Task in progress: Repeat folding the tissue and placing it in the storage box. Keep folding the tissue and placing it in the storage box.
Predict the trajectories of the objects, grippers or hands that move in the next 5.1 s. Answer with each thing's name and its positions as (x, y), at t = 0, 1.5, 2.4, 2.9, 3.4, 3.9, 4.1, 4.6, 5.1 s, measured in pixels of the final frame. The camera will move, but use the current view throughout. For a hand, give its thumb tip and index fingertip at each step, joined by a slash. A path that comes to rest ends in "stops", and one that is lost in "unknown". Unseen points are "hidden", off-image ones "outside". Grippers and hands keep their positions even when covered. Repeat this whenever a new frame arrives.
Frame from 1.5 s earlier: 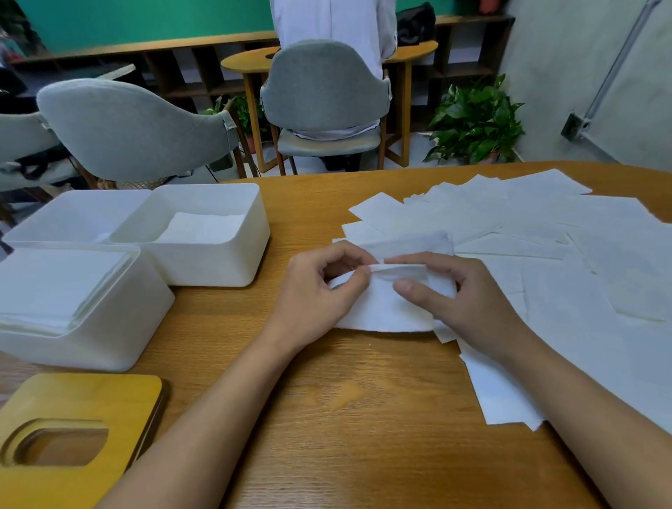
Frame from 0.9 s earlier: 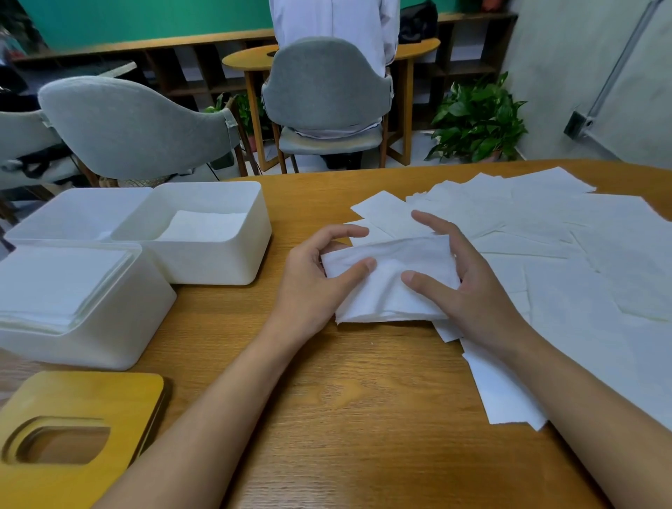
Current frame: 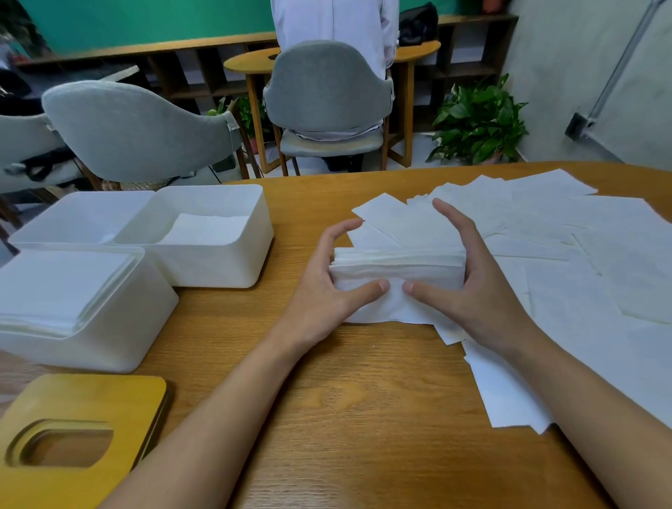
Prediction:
stack of white tissues: (398, 275) (291, 218) (185, 226) (192, 224) stops
stack of white tissues: hidden hidden hidden hidden hidden (421, 272) (407, 274) (399, 266) (409, 268)
left hand: (389, 284)/(366, 221) (270, 216)/(269, 184) (161, 222)/(168, 211) (223, 191)/(226, 159) (397, 246)/(396, 207) (422, 273)/(414, 237) (390, 274)/(389, 252) (359, 258)/(368, 256) (372, 250)/(364, 236)
right hand: (403, 285)/(428, 202) (335, 223)/(334, 197) (218, 235)/(227, 212) (254, 223)/(263, 179) (432, 260)/(437, 217) (424, 282)/(427, 243) (409, 291)/(411, 240) (417, 273)/(420, 258) (422, 268)/(413, 251)

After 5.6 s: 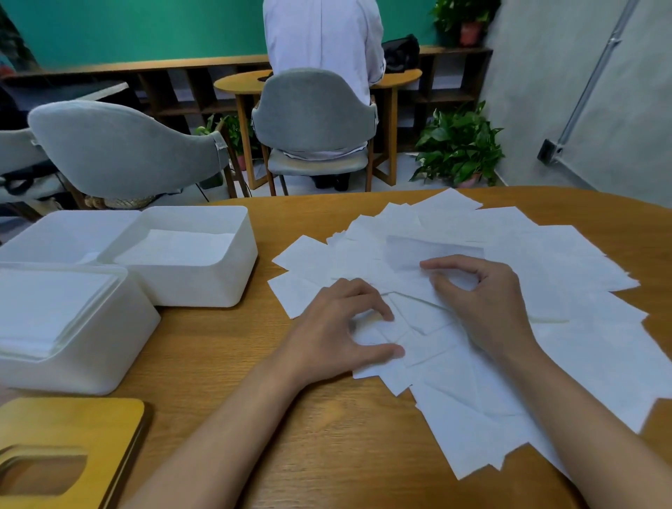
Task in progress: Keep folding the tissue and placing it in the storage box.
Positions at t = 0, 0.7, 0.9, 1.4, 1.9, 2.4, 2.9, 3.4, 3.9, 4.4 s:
stack of white tissues: (433, 267) (421, 260) (394, 273) (390, 285) (385, 298) (391, 289) (417, 278) (411, 273) (394, 288) (394, 293)
left hand: (403, 348)/(391, 321) (347, 270)/(348, 277) (323, 258)/(331, 267) (366, 275)/(359, 264) (374, 280)/(362, 272) (373, 283)/(355, 246) (423, 358)/(411, 328) (401, 314)/(405, 309) (344, 262)/(347, 256) (352, 268)/(343, 255)
right hand: (436, 276)/(424, 266) (432, 273)/(418, 260) (400, 292)/(398, 276) (415, 277)/(412, 260) (404, 284)/(402, 268) (412, 282)/(434, 243) (434, 280)/(414, 267) (418, 271)/(408, 264) (415, 277)/(402, 276) (412, 280)/(405, 265)

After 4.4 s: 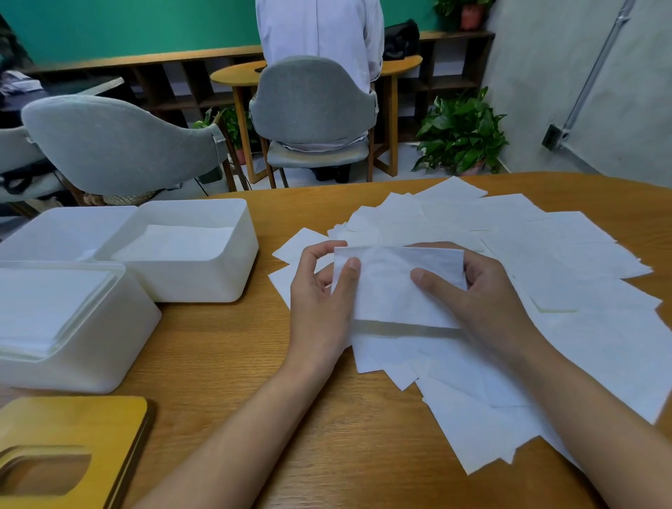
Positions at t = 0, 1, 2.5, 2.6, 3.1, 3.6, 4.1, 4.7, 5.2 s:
stack of white tissues: (399, 284) (441, 264) (436, 297) (436, 295) (465, 282) (465, 279) (467, 275) (448, 287) (440, 285)
left hand: (355, 260)/(346, 247) (418, 267)/(388, 222) (421, 274)/(416, 241) (416, 266)/(407, 236) (474, 407)/(475, 351) (481, 402)/(483, 372) (435, 304)/(436, 306) (444, 294)/(431, 266) (421, 266)/(408, 251)
right hand: (418, 271)/(411, 255) (457, 271)/(439, 256) (452, 285)/(447, 283) (456, 281)/(450, 270) (493, 271)/(478, 255) (488, 273)/(466, 264) (492, 257)/(458, 267) (447, 298)/(443, 291) (461, 286)/(451, 273)

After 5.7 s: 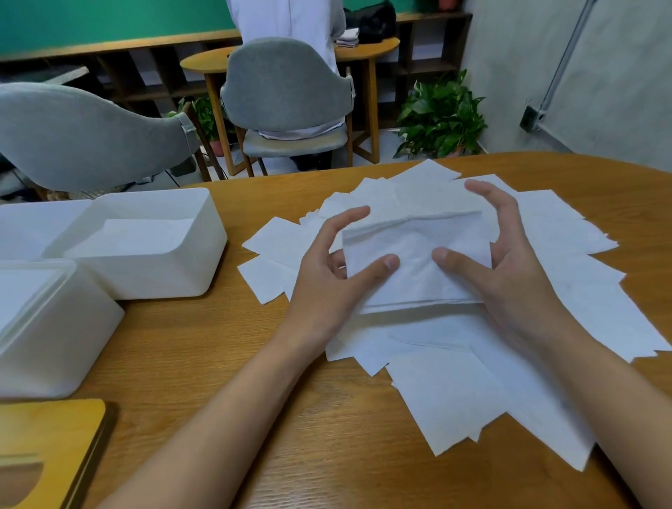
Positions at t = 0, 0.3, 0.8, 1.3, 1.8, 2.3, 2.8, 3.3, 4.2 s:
stack of white tissues: (415, 261) (430, 250) (435, 250) (417, 266) (407, 269) (411, 268) (436, 249) (432, 252) (397, 271)
left hand: (393, 258)/(366, 212) (402, 275)/(370, 242) (425, 332)/(433, 328) (365, 256)/(372, 257) (382, 256)/(372, 227) (391, 252)/(363, 211) (435, 318)/(415, 296) (448, 353)/(436, 342) (374, 249)/(372, 236)
right hand: (437, 249)/(463, 183) (452, 251)/(434, 240) (455, 250)/(436, 238) (494, 235)/(423, 259) (433, 265)/(417, 261) (434, 259)/(442, 195) (456, 250)/(435, 239) (452, 253)/(432, 243) (419, 275)/(409, 252)

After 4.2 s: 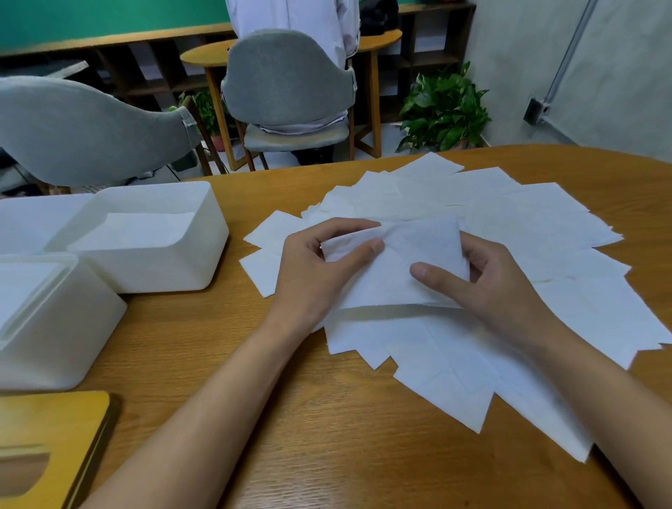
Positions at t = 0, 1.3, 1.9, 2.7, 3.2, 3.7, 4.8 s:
stack of white tissues: (399, 264) (441, 240) (428, 237) (419, 255) (419, 252) (441, 240) (425, 249)
left hand: (376, 242)/(374, 229) (443, 339)/(457, 322) (358, 239)/(365, 243) (388, 255)/(387, 251) (396, 256)/(357, 209) (452, 368)/(453, 332) (375, 240)/(379, 250)
right hand: (421, 267)/(411, 245) (458, 244)/(436, 233) (483, 225)/(433, 247) (435, 251)/(440, 192) (434, 259)/(419, 244) (454, 247)/(436, 237) (462, 229)/(433, 255)

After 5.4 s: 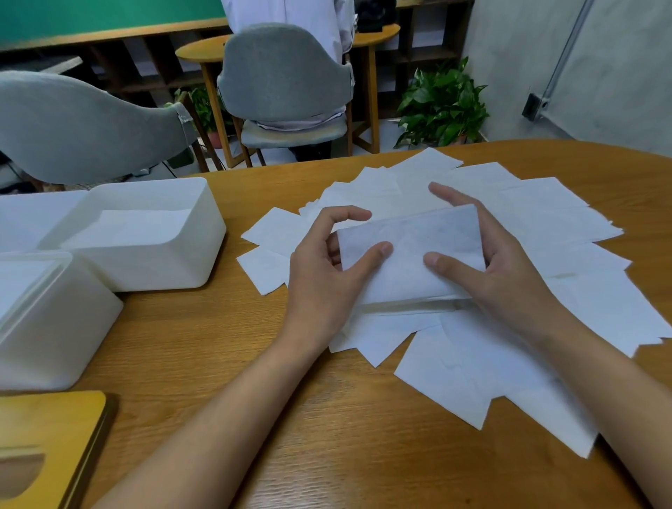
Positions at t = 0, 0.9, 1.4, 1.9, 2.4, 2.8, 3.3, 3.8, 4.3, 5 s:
stack of white tissues: (411, 257) (448, 227) (451, 227) (445, 226) (409, 256) (416, 250) (415, 253) (448, 227) (439, 231) (423, 259)
left hand: (388, 244)/(365, 217) (462, 323)/(453, 305) (394, 274)/(396, 269) (395, 274)/(398, 270) (379, 243)/(379, 227) (379, 235)/(347, 190) (377, 235)/(362, 196) (419, 316)/(417, 286) (406, 290)/(410, 287) (390, 250)/(376, 212)
right hand: (428, 253)/(433, 189) (465, 237)/(443, 222) (464, 232)/(446, 215) (456, 223)/(440, 217) (432, 253)/(421, 228) (435, 242)/(428, 197) (437, 256)/(419, 246) (464, 231)/(449, 210) (453, 240)/(436, 223) (436, 246)/(426, 234)

